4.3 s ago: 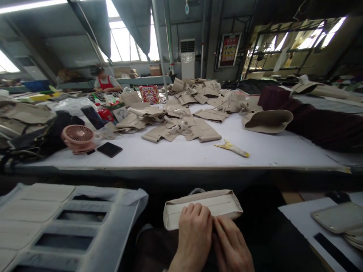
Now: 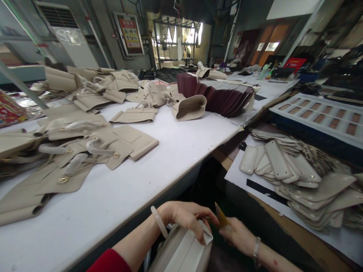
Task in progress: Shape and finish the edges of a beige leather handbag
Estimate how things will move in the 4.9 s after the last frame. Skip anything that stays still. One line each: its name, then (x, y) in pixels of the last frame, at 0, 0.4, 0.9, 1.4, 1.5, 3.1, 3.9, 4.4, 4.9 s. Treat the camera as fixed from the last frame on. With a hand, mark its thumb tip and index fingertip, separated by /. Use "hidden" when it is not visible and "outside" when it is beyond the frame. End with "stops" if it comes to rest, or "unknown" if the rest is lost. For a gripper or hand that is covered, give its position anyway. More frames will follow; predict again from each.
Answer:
beige leather handbag: (184, 252) (187, 251) (187, 250) (184, 251) (183, 251) (195, 255) (193, 259) (191, 254) (189, 249)
flat yellow shaping tool: (222, 218) (225, 246) (223, 246) (219, 248) (218, 248) (200, 206) (201, 209) (202, 210) (200, 203)
left hand: (207, 249)/(221, 228) (212, 253)/(218, 215) (211, 244)/(211, 201) (210, 242)/(210, 198) (208, 243)/(209, 197) (193, 220)/(196, 235) (193, 222)/(196, 232) (195, 225)/(173, 202) (193, 224)/(173, 199)
right hand: (220, 232)/(220, 230) (227, 244)/(230, 250) (221, 246)/(227, 255) (215, 246)/(221, 257) (213, 248)/(219, 258) (200, 209)/(193, 231) unknown

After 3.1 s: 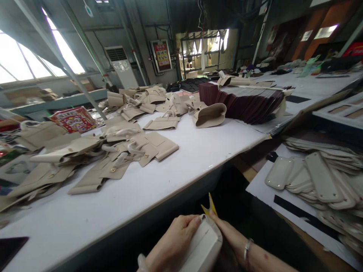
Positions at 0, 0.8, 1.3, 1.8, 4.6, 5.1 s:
flat yellow shaping tool: (211, 209) (212, 212) (213, 213) (211, 205) outside outside
left hand: (201, 217)/(205, 233) (201, 219)/(205, 230) (203, 223)/(187, 201) (202, 222)/(187, 198) unknown

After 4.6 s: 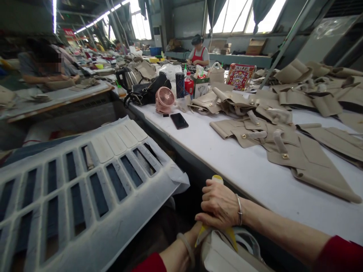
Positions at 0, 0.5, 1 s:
flat yellow shaping tool: (216, 216) (217, 220) (227, 225)

